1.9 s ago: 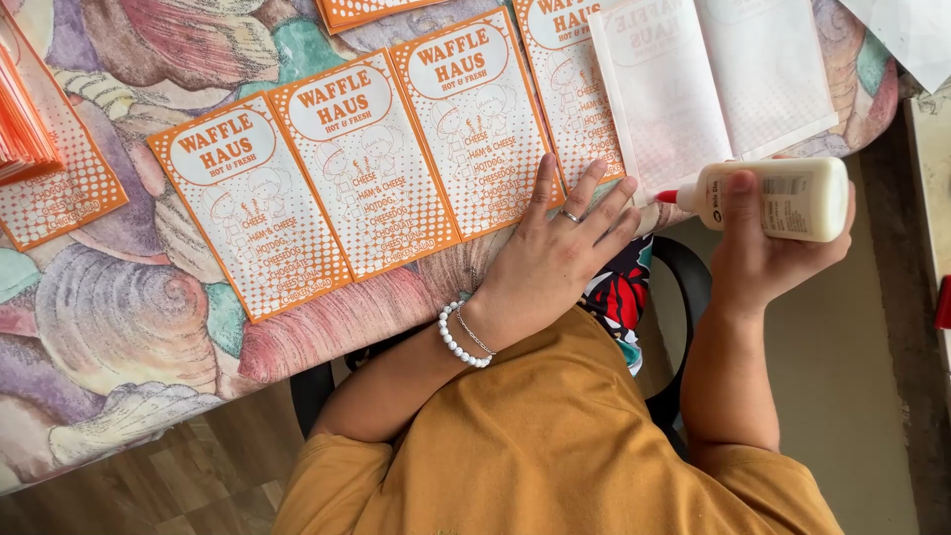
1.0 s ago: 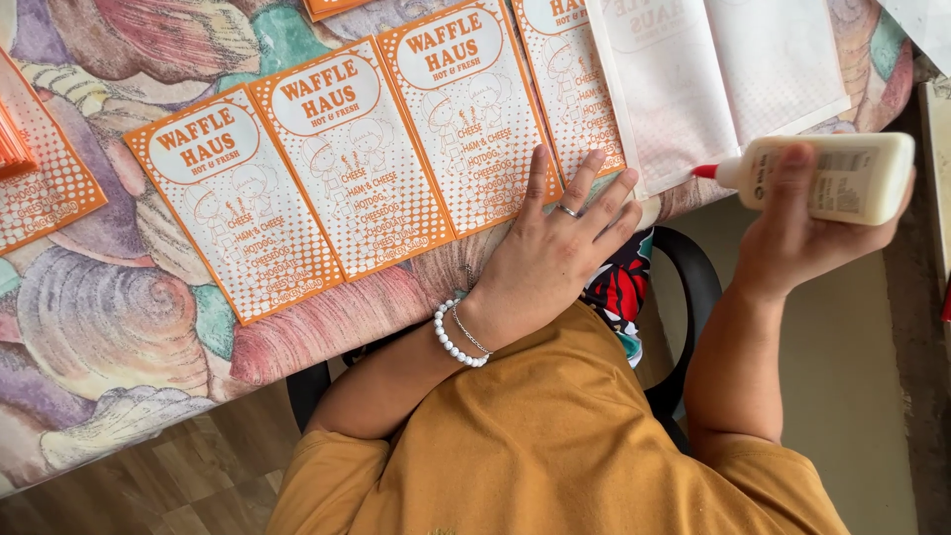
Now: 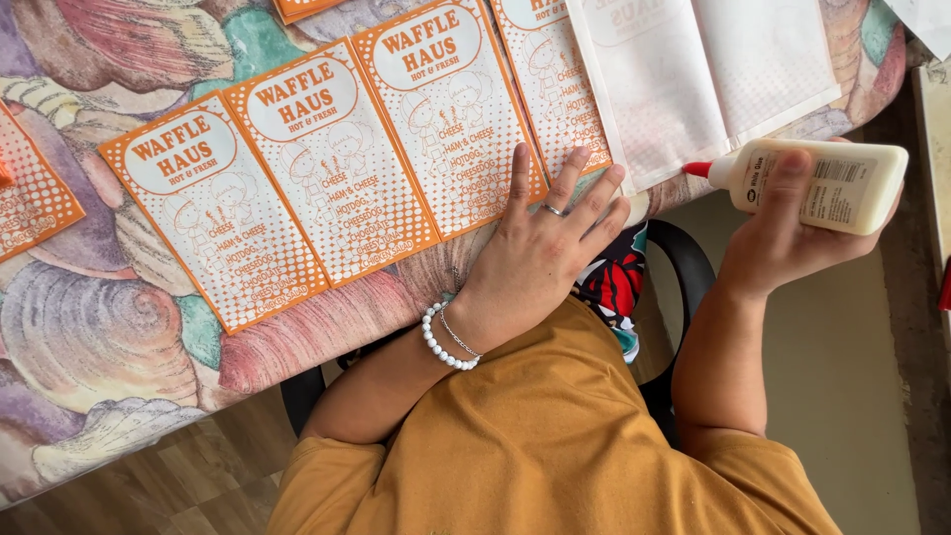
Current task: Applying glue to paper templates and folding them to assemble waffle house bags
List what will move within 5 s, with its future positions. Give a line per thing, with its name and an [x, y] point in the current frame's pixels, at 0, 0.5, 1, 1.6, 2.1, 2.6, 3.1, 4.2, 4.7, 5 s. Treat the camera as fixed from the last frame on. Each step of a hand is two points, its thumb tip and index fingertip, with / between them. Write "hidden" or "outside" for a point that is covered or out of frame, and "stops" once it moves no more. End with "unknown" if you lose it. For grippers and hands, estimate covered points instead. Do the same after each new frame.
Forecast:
white glue bottle with red tip: [813, 184] [812, 190] [855, 174] [841, 176] [926, 205] outside [940, 209] [759, 230] [724, 231] [715, 236]
orange and white Waffle Haus paper bag template: [706, 71] [706, 71] [706, 71] [706, 71] [706, 71] [678, 52] [656, 66] [649, 86] stops
left hand: [588, 238]/[625, 204] [587, 238]/[625, 204] [588, 238]/[625, 204] [593, 240]/[625, 204] [669, 169]/[683, 158] [626, 140]/[650, 59] [615, 179]/[640, 134] [609, 198]/[599, 169] [604, 207]/[587, 142] [605, 207]/[588, 137]
right hand: [801, 160]/[883, 176] [801, 165]/[877, 174] [854, 147]/[917, 158] [842, 155]/[896, 173] outside/[928, 187] outside/[934, 209] outside/[921, 190] [732, 209]/[775, 207] [692, 209]/[761, 207] [685, 215]/[765, 207]

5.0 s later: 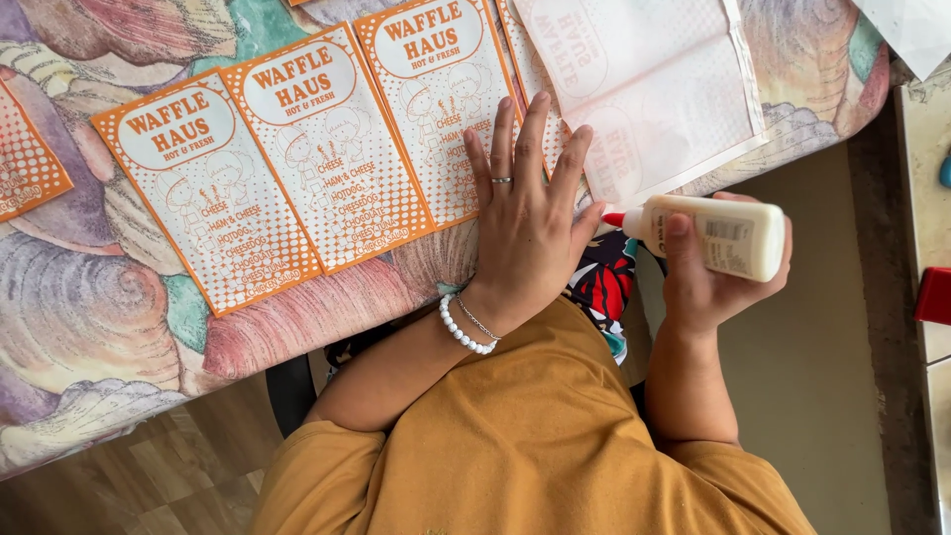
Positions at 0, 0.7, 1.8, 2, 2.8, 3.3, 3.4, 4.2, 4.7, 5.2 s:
white glue bottle with red tip: [709, 235] [795, 200] [846, 194] [784, 215] [861, 194] [842, 202] [875, 185] [823, 216] [914, 181] [880, 118]
orange and white Waffle Haus paper bag template: [642, 77] [642, 77] [642, 77] [642, 77] [642, 77] [642, 77] [642, 77] [642, 77] [642, 77] [640, 97]
left hand: [603, 203]/[589, 131] [597, 203]/[582, 119] [598, 207]/[583, 122] [597, 206]/[583, 122] [597, 203]/[582, 122] [595, 205]/[580, 124] [597, 205]/[581, 122] [597, 205]/[580, 123] [599, 184]/[582, 124] [613, 25]/[589, 12]
right hand: [681, 214]/[758, 208] [775, 177]/[860, 185] [840, 174]/[912, 197] [762, 202]/[847, 220] [860, 169]/[903, 182] [838, 182]/[907, 202] [878, 167]/[910, 177] [817, 200]/[865, 220] [950, 223]/[910, 166] [891, 142]/[874, 119]

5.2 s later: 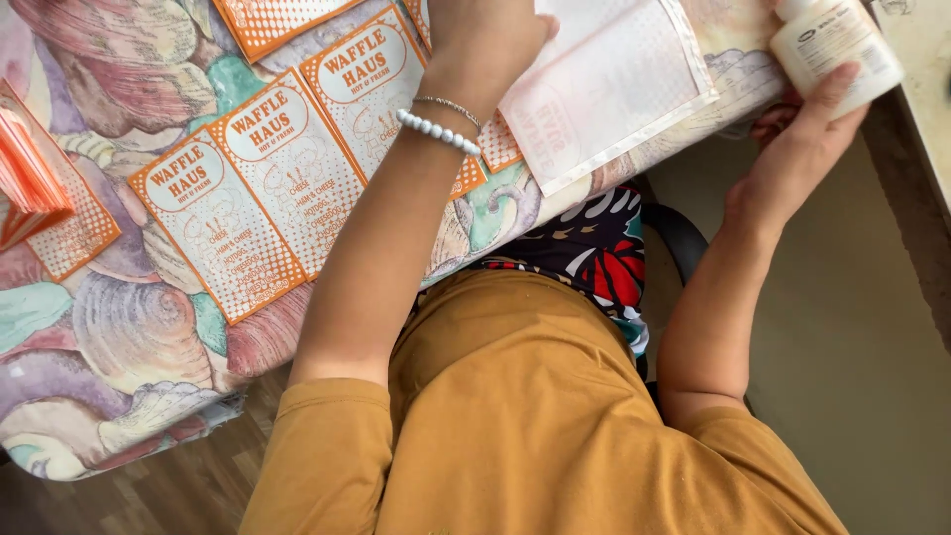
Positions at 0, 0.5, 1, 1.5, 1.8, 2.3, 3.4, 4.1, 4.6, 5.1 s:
orange and white Waffle Haus paper bag template: [597, 82] [601, 96] [626, 115] [641, 181] [591, 217] [568, 248] [555, 263] [549, 270] [579, 267] [553, 277]
left hand: [551, 21]/[524, 15] [541, 57]/outside [605, 122]/[598, 24] [612, 192]/[596, 159] [555, 229]/[536, 177] [501, 225]/[494, 210] [463, 242]/[466, 233] [466, 261]/[463, 243] [543, 264]/[530, 261] [487, 279]/[458, 279]
right hand: [850, 76]/[849, 53] [842, 112]/[852, 83] [755, 169]/[773, 135] [716, 203]/[896, 93] [653, 186]/[876, 96] [645, 210]/[878, 119] [655, 214]/[928, 141] [623, 211]/[894, 123] [636, 210]/[905, 104] [625, 201]/[860, 90]

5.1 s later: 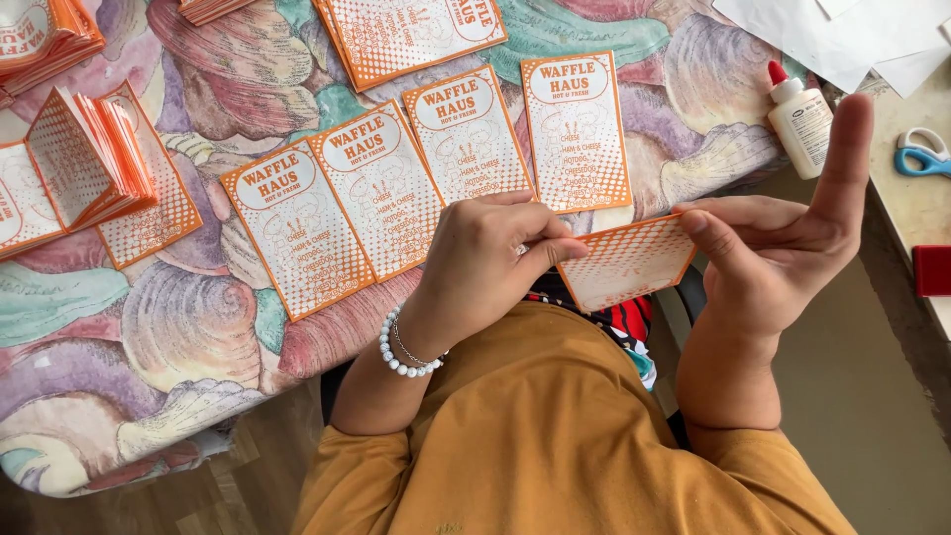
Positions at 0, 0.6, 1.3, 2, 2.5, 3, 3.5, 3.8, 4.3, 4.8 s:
orange and white Waffle Haus paper bag template: [627, 262] [630, 207] [639, 210] [646, 211] [629, 219] [624, 221] [624, 217] [644, 219] [581, 234] [586, 217]
left hand: [588, 248]/[558, 251] [587, 199]/[576, 202] [541, 184]/[535, 177] [529, 191]/[523, 182] [529, 197]/[523, 191] [527, 201]/[520, 195] [558, 221]/[544, 165] [571, 211]/[568, 200] [566, 216]/[559, 207] [512, 206]/[508, 202]
right hand: [689, 201]/[869, 118] [672, 226]/[790, 91] [717, 181]/[839, 105] [747, 179]/[876, 119] [750, 182]/[866, 118] [747, 186]/[857, 121] [747, 176]/[862, 114] [763, 193]/[885, 130] [601, 190]/[605, 200] [831, 196]/[823, 108]

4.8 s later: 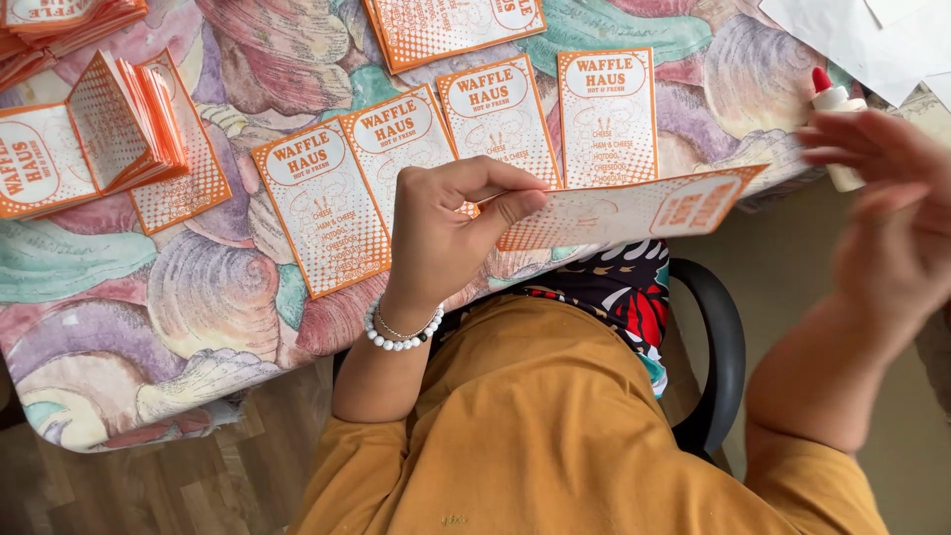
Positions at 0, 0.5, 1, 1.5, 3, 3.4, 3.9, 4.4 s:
white glue bottle with red tip: [840, 126] [840, 126] [840, 126] [840, 126] [840, 126] [840, 126] [864, 126] [937, 223]
orange and white Waffle Haus paper bag template: [627, 210] [651, 213] [661, 297] [733, 125] stops
orange and white Waffle Haus paper bag template: [608, 125] [608, 125] [608, 125] [608, 125] [637, 140] [636, 142] [639, 138] [628, 135]
left hand: [545, 197]/[541, 193] [533, 207]/[523, 205] [557, 262]/[553, 256] [622, 213]/[634, 153] [579, 253]/[577, 203] [587, 278]/[571, 226] [581, 283]/[581, 230] [569, 273]/[575, 239]
right hand: [874, 209]/[872, 119] [746, 194]/[854, 116] [662, 246]/[598, 215] [778, 127]/[777, 96] [739, 140]/[756, 75] [818, 208]/[822, 110] [868, 164]/[887, 122] [929, 245]/[918, 256]

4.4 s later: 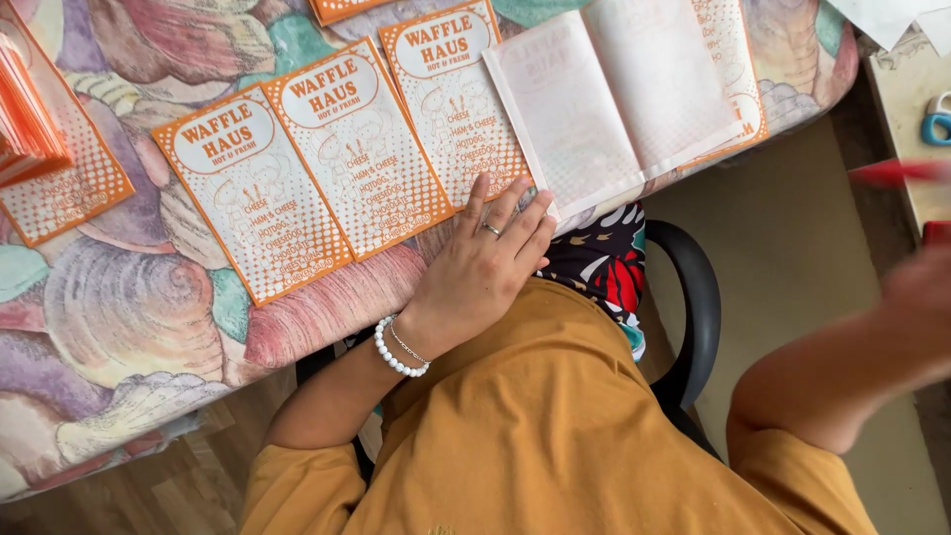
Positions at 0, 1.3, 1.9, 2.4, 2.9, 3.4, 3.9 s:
white glue bottle with red tip: [924, 181] [647, 217] [664, 213] [697, 199] [720, 194] [723, 195] [732, 183]
orange and white Waffle Haus paper bag template: [612, 98] [601, 129] stops
left hand: [549, 258]/[554, 219] [528, 259]/[554, 229] stops
right hand: [914, 205]/[902, 216] [628, 208]/[700, 196] [639, 201]/[707, 185] [673, 185]/[732, 175] [698, 181]/[770, 179] [704, 180]/[770, 177] [717, 164]/[757, 159]

